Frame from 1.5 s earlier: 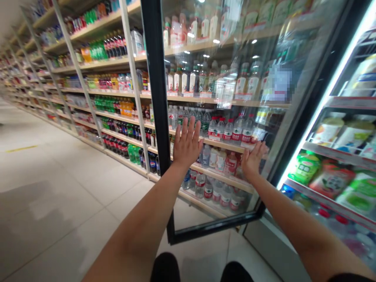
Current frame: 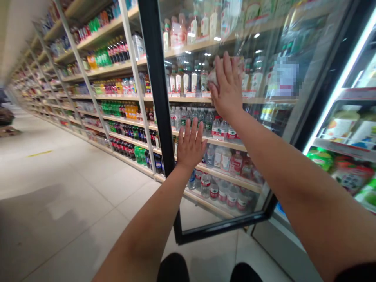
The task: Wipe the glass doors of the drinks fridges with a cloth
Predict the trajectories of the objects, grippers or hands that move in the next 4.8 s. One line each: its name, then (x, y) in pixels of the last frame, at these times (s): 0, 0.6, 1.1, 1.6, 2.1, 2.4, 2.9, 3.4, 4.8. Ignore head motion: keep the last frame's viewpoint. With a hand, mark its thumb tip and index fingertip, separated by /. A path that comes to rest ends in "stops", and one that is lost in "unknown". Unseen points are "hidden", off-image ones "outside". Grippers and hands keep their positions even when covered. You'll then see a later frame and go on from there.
pale patterned cleaning cloth: (225, 74) (258, 115) (287, 121) (279, 106) (242, 106) (227, 106) (231, 81) (252, 116) (246, 107)
right hand: (210, 87)/(213, 60) (247, 118)/(255, 102) (286, 114)/(290, 113) (266, 106)/(278, 91) (229, 115)/(235, 93) (215, 119)/(214, 96) (213, 99)/(213, 75) (240, 120)/(246, 101) (233, 114)/(237, 93)

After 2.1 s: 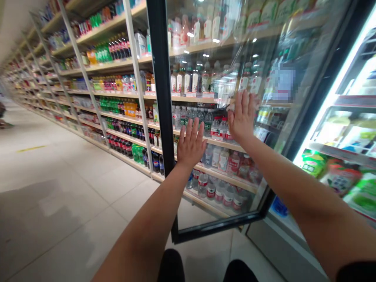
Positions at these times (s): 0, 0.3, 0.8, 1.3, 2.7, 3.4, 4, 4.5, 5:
pale patterned cleaning cloth: (241, 107) (227, 107) (232, 83) (250, 118) (245, 108) (206, 121) (205, 120) (191, 96) (193, 96)
left hand: (205, 141)/(203, 123) (205, 141)/(204, 124) (205, 142)/(204, 124) (205, 141)/(204, 123) (206, 141)/(204, 123) (203, 142)/(213, 131) (208, 133)/(216, 122) (200, 118)/(196, 98) (200, 117)/(199, 96)
right hand: (228, 116)/(235, 94) (215, 118)/(215, 97) (214, 100)/(215, 77) (239, 120)/(245, 103) (233, 115)/(237, 95) (225, 115)/(238, 93) (231, 131)/(235, 116) stops

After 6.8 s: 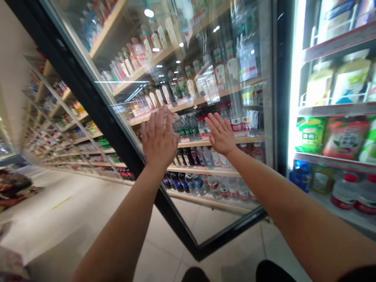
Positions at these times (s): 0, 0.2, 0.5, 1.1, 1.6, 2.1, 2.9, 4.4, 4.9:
pale patterned cleaning cloth: (162, 121) (185, 127) (205, 125) (203, 136) (212, 108) (228, 98) (255, 94) (210, 107) (214, 101)
left hand: (182, 139)/(177, 119) (197, 143)/(190, 121) (216, 148)/(210, 121) (184, 149)/(179, 131) unknown
right hand: (210, 133)/(204, 118) (209, 134)/(205, 118) (205, 140)/(205, 121) (206, 143)/(195, 133) (209, 122)/(200, 105) (220, 108)/(216, 91) (246, 103)/(249, 90) (204, 120)/(194, 105) (209, 115)/(199, 100)

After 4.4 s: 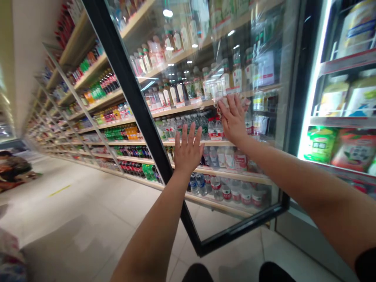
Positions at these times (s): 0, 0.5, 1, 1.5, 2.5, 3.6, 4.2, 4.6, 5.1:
pale patterned cleaning cloth: (233, 106) (238, 101) (254, 111) (260, 107) (247, 117) (266, 119) (227, 151) (245, 125) (265, 130)
right hand: (224, 119)/(218, 103) (230, 114)/(223, 99) (246, 122)/(243, 107) (249, 116)/(249, 102) (242, 132)/(232, 122) (256, 126)/(257, 112) (226, 160)/(215, 155) (239, 138)/(232, 128) (256, 134)/(261, 119)

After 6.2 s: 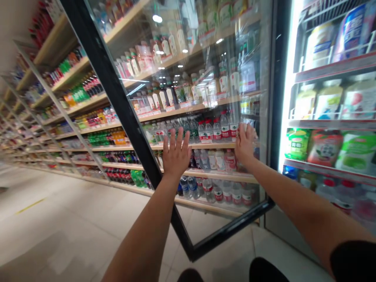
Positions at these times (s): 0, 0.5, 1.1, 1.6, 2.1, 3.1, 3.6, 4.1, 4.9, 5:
pale patterned cleaning cloth: (247, 134) (249, 136) (238, 132) (196, 143) (194, 171) (193, 176) (194, 154) (169, 154) (205, 158) (186, 138)
right hand: (238, 139)/(240, 125) (243, 142)/(241, 131) (231, 136)/(232, 122) (198, 146)/(192, 132) (218, 147)/(217, 134) stops

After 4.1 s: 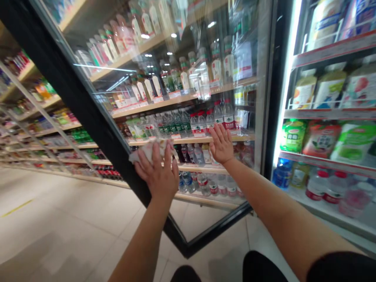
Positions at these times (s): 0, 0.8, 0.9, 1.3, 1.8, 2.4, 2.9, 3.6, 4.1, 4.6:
pale patterned cleaning cloth: (150, 154) (195, 156) (171, 134) (160, 162) (201, 166) (170, 121) (165, 177) (182, 169) (191, 173) (157, 148)
left hand: (176, 164)/(170, 147) (203, 168)/(211, 157) (186, 149)/(191, 133) (180, 168)/(177, 153) (210, 177)/(217, 166) (193, 132)/(185, 115) (178, 184)/(179, 170) (192, 177)/(196, 165) (203, 182)/(206, 169) (180, 157)/(173, 142)

